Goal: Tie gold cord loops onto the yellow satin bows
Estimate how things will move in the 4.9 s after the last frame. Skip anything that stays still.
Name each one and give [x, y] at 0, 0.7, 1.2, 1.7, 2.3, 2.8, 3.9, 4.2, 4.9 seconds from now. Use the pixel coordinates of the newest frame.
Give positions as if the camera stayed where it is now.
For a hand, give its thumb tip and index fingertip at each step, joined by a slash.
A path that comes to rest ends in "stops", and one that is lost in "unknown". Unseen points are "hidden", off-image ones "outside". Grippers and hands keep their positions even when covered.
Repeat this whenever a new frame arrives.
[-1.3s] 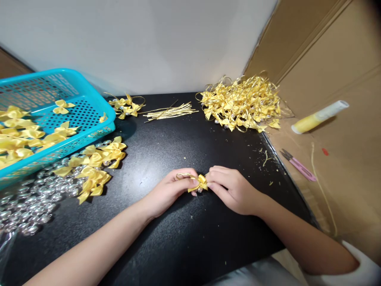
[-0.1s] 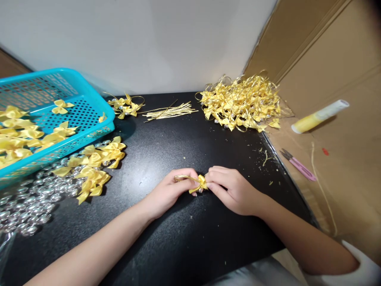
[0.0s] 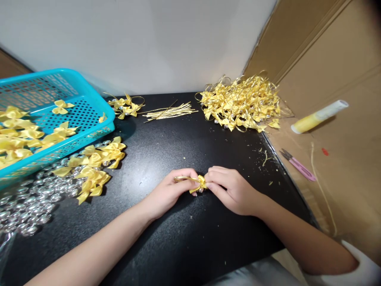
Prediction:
yellow satin bow: [201, 184] [202, 183] [202, 180] [201, 176] [199, 178] [198, 175] [190, 166] [192, 167] [198, 168]
gold cord: hidden [207, 175] hidden hidden [210, 172] [211, 176] hidden hidden [218, 175]
left hand: [201, 185]/[197, 191] [200, 184]/[197, 191] [202, 181]/[198, 189] [201, 178]/[197, 187] [201, 177]/[195, 188] [199, 174]/[194, 185] [191, 167]/[186, 176] [192, 167]/[187, 178] [200, 170]/[196, 178]
right hand: [208, 182]/[207, 194] [210, 182]/[213, 196] [208, 179]/[209, 193] [205, 177]/[207, 184] [207, 181]/[203, 180] [223, 170]/[220, 176] unknown

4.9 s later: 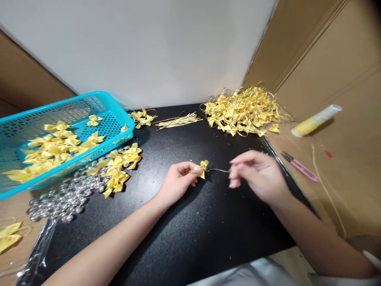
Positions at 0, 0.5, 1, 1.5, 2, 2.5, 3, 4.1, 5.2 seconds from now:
left hand: [205, 169]/[201, 177] [205, 171]/[207, 167] [206, 174]/[204, 171] [207, 175]/[204, 173] [205, 174]/[202, 177] stops
right hand: [239, 164]/[236, 163] [211, 176]/[204, 174] [212, 173]/[213, 178] stops

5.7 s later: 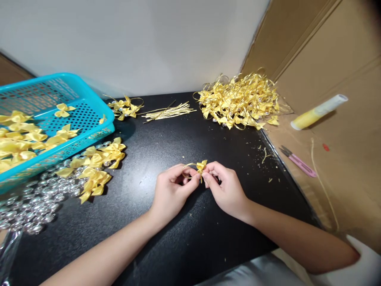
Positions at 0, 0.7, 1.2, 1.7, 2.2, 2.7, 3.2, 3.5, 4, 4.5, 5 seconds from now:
gold cord: hidden hidden hidden hidden hidden hidden [206, 178] [209, 181] [206, 166] [210, 168] [216, 171]
left hand: [199, 175]/[198, 182] [198, 172]/[196, 179] [198, 170]/[196, 178] [199, 172]/[196, 180] [198, 170]/[195, 171] [203, 172]/[200, 178] [200, 171]/[197, 173] [202, 172]/[196, 169] [201, 172]/[189, 168] [198, 176]/[189, 176] [198, 174]/[187, 174]
right hand: [204, 173]/[205, 181] [205, 173]/[206, 180] [205, 173]/[205, 180] [204, 173]/[204, 181] [204, 172]/[204, 178] [204, 172]/[204, 178] [206, 171]/[205, 176] [206, 171]/[205, 176] [207, 168]/[205, 171] [200, 174]/[198, 174] [228, 166]/[227, 173]

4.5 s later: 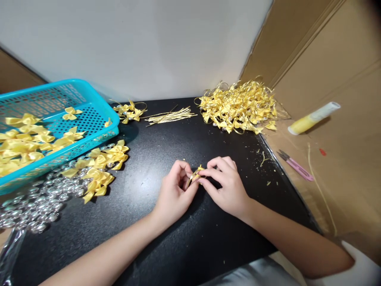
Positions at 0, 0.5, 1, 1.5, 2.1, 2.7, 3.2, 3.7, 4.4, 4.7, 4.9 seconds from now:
yellow satin bow: [197, 173] [199, 173] [197, 171] [198, 173] [196, 175] [197, 171] [195, 164] [181, 163] [192, 170] [190, 164] [189, 164]
gold cord: [210, 170] [215, 173] [266, 152] [245, 163] [251, 158] [247, 158] [214, 148] [183, 149] [186, 153] [190, 150] [191, 151]
left hand: [198, 178]/[190, 178] [198, 176]/[187, 175] [197, 176]/[187, 175] [199, 176]/[197, 177] [198, 176]/[204, 178] [198, 174]/[198, 170] [207, 164]/[208, 151] [189, 133]/[195, 137] [187, 140]/[190, 144] [185, 141]/[189, 147] [182, 143]/[185, 153]
right hand: [200, 176]/[198, 176] [226, 168]/[225, 174] [331, 138]/[357, 132] [318, 143]/[329, 139] [346, 139]/[349, 138] [310, 135]/[307, 133] [243, 104]/[232, 107] [192, 143]/[190, 145] [193, 144]/[183, 141] [194, 144]/[183, 132] [196, 142]/[185, 134]

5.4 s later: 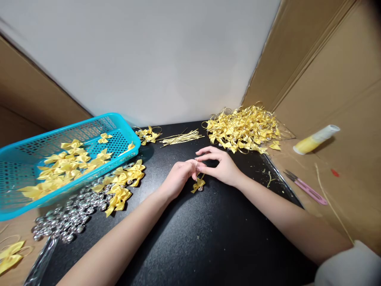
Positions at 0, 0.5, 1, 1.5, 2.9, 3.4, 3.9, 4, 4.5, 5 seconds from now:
yellow satin bow: [198, 185] [199, 189] [207, 187] [207, 186] [209, 185] [208, 185] [204, 182] [204, 195] [206, 201] [209, 199]
gold cord: [201, 175] [204, 177] [205, 172] [213, 179] [215, 178] [215, 167] [215, 170] [214, 175] [213, 184] [219, 186]
left hand: [195, 171]/[194, 181] [199, 173]/[200, 185] [206, 182]/[214, 171] [197, 217]/[211, 189] [217, 175]/[215, 176] [208, 172]/[211, 169] [206, 186]/[203, 182] [208, 197]/[205, 192] [210, 181]/[210, 180] [207, 209]/[210, 211]
right hand: [197, 168]/[194, 163] [200, 171]/[201, 170] [206, 173]/[209, 173] [219, 176]/[222, 178] [214, 171]/[217, 171] [218, 155]/[221, 155] [217, 162]/[219, 161] [216, 163]/[218, 163] [213, 173]/[216, 173] [220, 176]/[224, 176]

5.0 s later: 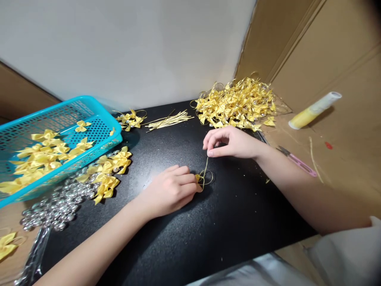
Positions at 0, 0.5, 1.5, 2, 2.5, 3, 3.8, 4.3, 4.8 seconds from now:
gold cord: [206, 167] [209, 165] [207, 155] [217, 167] [203, 176] [204, 176] [208, 177] [206, 172] [205, 171]
left hand: [196, 190]/[199, 191] [201, 168]/[199, 165] [202, 177]/[204, 171] [203, 177]/[205, 164] [203, 177]/[200, 172] [202, 182]/[197, 174] [196, 183]/[200, 173] [204, 179]/[203, 180] [202, 178]/[201, 178]
right hand: [207, 157]/[211, 156] [209, 154]/[212, 153] [212, 141]/[216, 141] [225, 151]/[225, 152] [208, 175]/[207, 179] [211, 175]/[209, 179] [217, 171]/[215, 174] [211, 166]/[210, 168] [209, 166]/[208, 169]

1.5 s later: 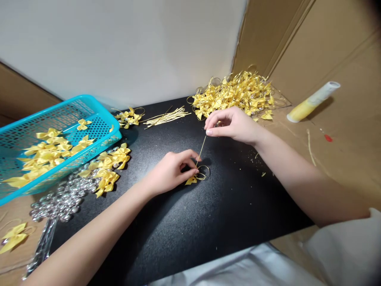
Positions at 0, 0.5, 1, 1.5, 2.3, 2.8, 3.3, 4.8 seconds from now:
yellow satin bow: [192, 180] [192, 179] [191, 180] [192, 180] [193, 176] [192, 177] [193, 174] [186, 168]
gold cord: [201, 149] [212, 161] [199, 170] [200, 170] [203, 171] [202, 166] [200, 165] [186, 159]
left hand: [198, 171]/[199, 165] [198, 170]/[200, 158] [199, 171]/[195, 166] [198, 175]/[192, 168] [191, 176]/[195, 167] [199, 173]/[199, 174] [197, 172]/[197, 173] [183, 161]/[184, 164]
right hand: [205, 135]/[210, 135] [220, 146]/[221, 147] [204, 169]/[203, 173] [206, 169]/[204, 173] [212, 165]/[211, 168] [206, 160]/[205, 162] [204, 160]/[202, 163] [190, 160]/[191, 164]

